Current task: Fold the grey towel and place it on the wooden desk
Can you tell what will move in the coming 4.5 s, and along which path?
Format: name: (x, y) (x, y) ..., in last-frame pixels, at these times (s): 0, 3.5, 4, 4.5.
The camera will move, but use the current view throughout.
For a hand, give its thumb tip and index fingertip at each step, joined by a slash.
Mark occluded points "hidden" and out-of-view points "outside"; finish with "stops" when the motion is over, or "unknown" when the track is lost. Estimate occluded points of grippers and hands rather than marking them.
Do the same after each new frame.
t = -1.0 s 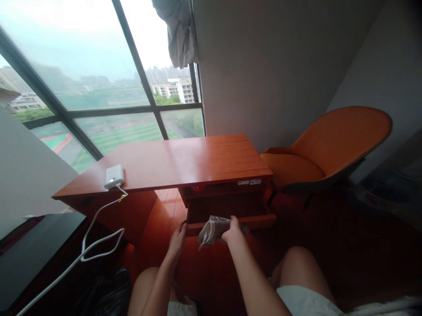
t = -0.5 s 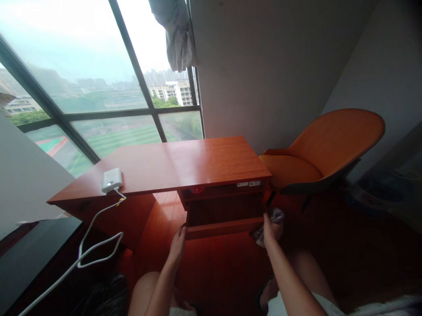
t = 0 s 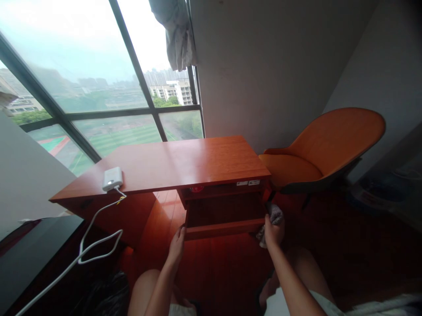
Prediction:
grey patterned towel: (271, 225) (251, 236) (255, 233) (258, 231)
left hand: (183, 228)/(186, 225) (185, 231)/(183, 236) stops
right hand: (268, 215)/(276, 215) (257, 218)/(257, 222) unknown

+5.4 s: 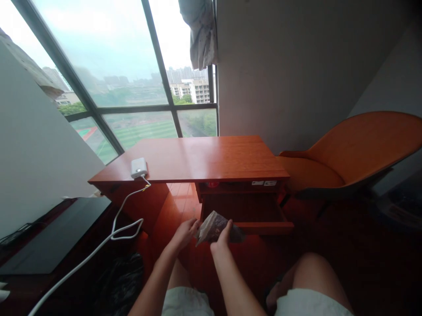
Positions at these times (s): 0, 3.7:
left hand: (200, 221)/(199, 230) (191, 216)/(191, 218)
right hand: (230, 219)/(220, 220) (206, 242)/(199, 222)

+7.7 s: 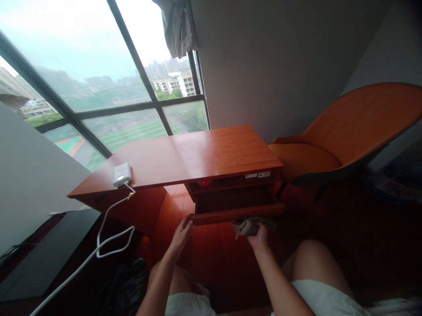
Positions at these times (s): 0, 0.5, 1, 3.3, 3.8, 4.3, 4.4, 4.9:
grey patterned towel: hidden hidden (250, 246) (259, 241) (258, 243) (250, 241) (247, 240) (231, 230)
wooden desk drawer: (237, 208) (236, 206) (231, 197) (229, 190) stops
left hand: (193, 220)/(192, 214) (193, 217)/(194, 214) (192, 203)/(192, 200) (258, 266)/(256, 270) (241, 242)/(241, 249) (227, 225)/(224, 227) (227, 221)/(224, 219) (234, 217)/(240, 215)

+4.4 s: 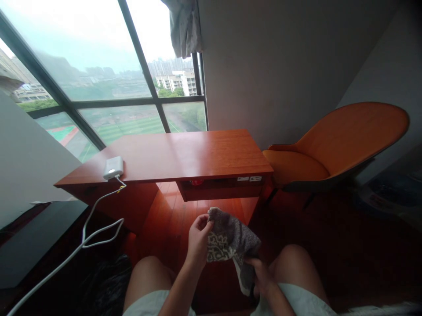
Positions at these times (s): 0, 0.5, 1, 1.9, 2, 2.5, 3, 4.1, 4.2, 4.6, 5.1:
grey patterned towel: (233, 242) (218, 231) (225, 246) (226, 217) (226, 218) (222, 175) (224, 83) (221, 171) (221, 167) (221, 156) (217, 160)
left hand: (215, 221)/(212, 220) (221, 218)/(228, 216) (215, 219)/(224, 221) (209, 204)/(208, 191) (210, 202)/(209, 192) (201, 136)/(199, 130) (190, 29)/(185, 25) (206, 195)/(209, 192) (206, 191)/(208, 188) (206, 142)/(205, 140) (205, 155)/(212, 149)
right hand: (245, 258)/(243, 253) (237, 225)/(236, 205) (227, 221)/(223, 216) (254, 199)/(251, 193) (253, 197)/(248, 192) (251, 131)/(247, 124) (263, 21)/(261, 7) (251, 182)/(247, 180) (250, 179)/(247, 177) (234, 136)/(233, 135) (223, 161)/(218, 155)

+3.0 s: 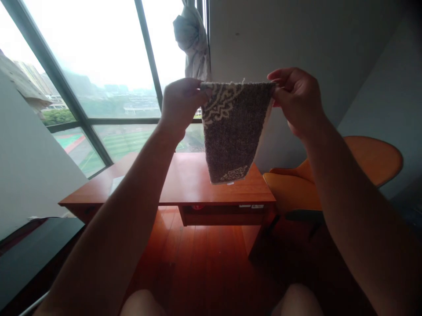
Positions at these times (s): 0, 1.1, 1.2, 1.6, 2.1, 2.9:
grey patterned towel: (234, 130) (226, 200) (227, 196) (225, 182) (221, 185) (226, 182)
left hand: (211, 93)/(207, 91) (211, 226)/(214, 223) (211, 222)/(213, 218) (212, 167)/(211, 165) (210, 179)/(217, 173) (216, 195)/(222, 190)
right hand: (268, 90)/(267, 80) (256, 215)/(252, 212) (255, 212)/(252, 209) (239, 164)/(238, 162) (228, 187)/(223, 181) (241, 192)/(236, 185)

